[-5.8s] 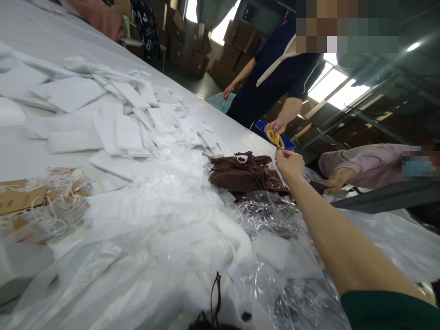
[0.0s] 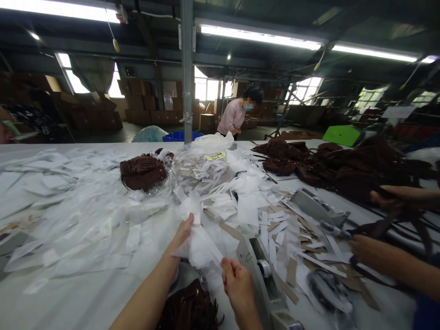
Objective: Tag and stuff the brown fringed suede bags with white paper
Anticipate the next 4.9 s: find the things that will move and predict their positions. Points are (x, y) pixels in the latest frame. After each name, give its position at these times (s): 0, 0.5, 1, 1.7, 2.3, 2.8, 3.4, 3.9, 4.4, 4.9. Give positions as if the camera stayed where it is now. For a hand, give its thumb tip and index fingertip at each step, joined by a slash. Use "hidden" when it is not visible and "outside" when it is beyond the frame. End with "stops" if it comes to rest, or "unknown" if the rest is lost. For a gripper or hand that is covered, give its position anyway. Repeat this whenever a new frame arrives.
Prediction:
bundle of white paper strips: (199, 231) (212, 235) (218, 233) (212, 240) (204, 232) (202, 229) (204, 231) stops
left hand: (194, 212)/(202, 218) (206, 211)/(214, 220) (208, 213)/(218, 225) (206, 226)/(211, 225) (200, 221)/(205, 221) (199, 225)/(202, 222) (201, 219)/(200, 223) (200, 222)/(201, 219) (205, 219)/(201, 218) (200, 218)/(202, 219)
right hand: (223, 254)/(222, 271) (236, 259)/(230, 264) (220, 238)/(218, 231) (211, 223)/(209, 227) (207, 221)/(202, 221) (199, 224)/(201, 219) (203, 223)/(204, 225) (203, 222)/(205, 226) (208, 221)/(208, 224) (202, 218)/(200, 218)

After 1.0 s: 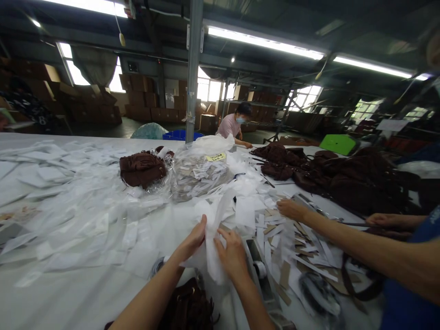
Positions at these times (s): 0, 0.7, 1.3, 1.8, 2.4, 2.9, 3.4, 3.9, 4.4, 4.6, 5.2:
bundle of white paper strips: (216, 234) (209, 240) (202, 232) (200, 229) (201, 231) (203, 229) (204, 228) (204, 230) (202, 224) (201, 217) (205, 214)
left hand: (207, 214)/(216, 226) (204, 227)/(209, 225) (198, 221)/(203, 221) (197, 225)/(199, 222) (199, 219)/(197, 223) (198, 222)/(198, 219) (203, 219)/(199, 218) (198, 218)/(199, 219) (204, 217)/(208, 224) (201, 220)/(202, 218) (194, 221)/(198, 219)
right hand: (218, 238)/(216, 232) (209, 223)/(207, 227) (205, 221)/(200, 221) (197, 224)/(199, 219) (201, 223)/(202, 225) (201, 222)/(202, 226) (206, 222)/(206, 224) (201, 218)/(199, 218) (205, 213)/(204, 214) (204, 218)/(204, 220) (208, 218)/(209, 222)

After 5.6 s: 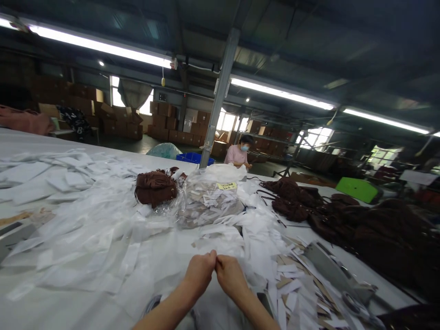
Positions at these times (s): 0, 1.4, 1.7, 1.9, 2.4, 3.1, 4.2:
bundle of white paper strips: (219, 252) (208, 265) stops
left hand: (206, 264)/(215, 259) (161, 268)/(167, 263) outside outside unknown

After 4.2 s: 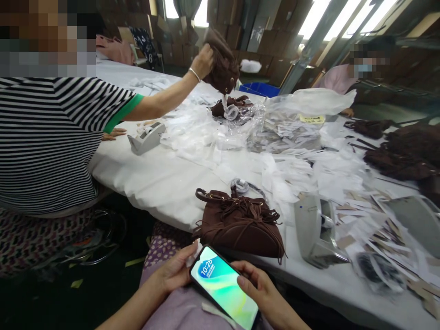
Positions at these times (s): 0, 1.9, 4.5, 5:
brown fringed suede bag: (241, 226) (258, 229) (240, 221) (240, 221)
left hand: (199, 243)/(203, 251) (258, 223)/(261, 225) unknown
right hand: (238, 277)/(227, 269) (297, 217)/(291, 218) unknown

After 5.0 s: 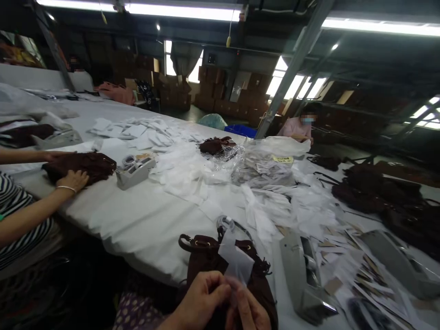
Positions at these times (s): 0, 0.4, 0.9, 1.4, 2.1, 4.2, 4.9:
brown fringed suede bag: (223, 270) (223, 270) (226, 280) (221, 262) (219, 276) (257, 283) (264, 290)
white tissue paper strip: (236, 259) (245, 276) (262, 256) (235, 227) (226, 230) (244, 239) (247, 245)
left hand: (233, 286)/(225, 301) (242, 290)/(225, 305) (214, 238)/(215, 236) (227, 228)/(223, 228) (223, 227)/(219, 230) (228, 241)/(228, 239) (231, 250)/(227, 250)

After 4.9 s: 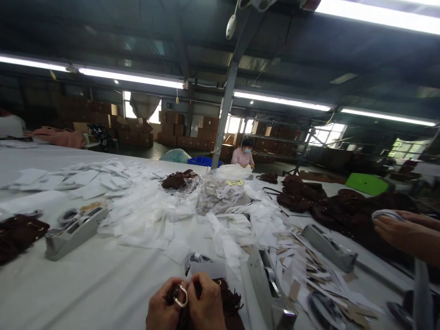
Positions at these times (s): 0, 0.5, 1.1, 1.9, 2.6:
brown fringed suede bag: (220, 313) (214, 313) (197, 308) (186, 314) (186, 317)
white tissue paper strip: (205, 271) (203, 269) (186, 265) (204, 263) (199, 261)
left hand: (188, 283)/(187, 286) (186, 283)/(183, 282) (180, 268)/(179, 278) (182, 267)/(178, 270) (183, 265)/(180, 286)
right hand: (192, 281)/(188, 289) (191, 282)/(187, 292) (190, 284)/(182, 303) (203, 260)/(201, 267) (204, 256)/(201, 263)

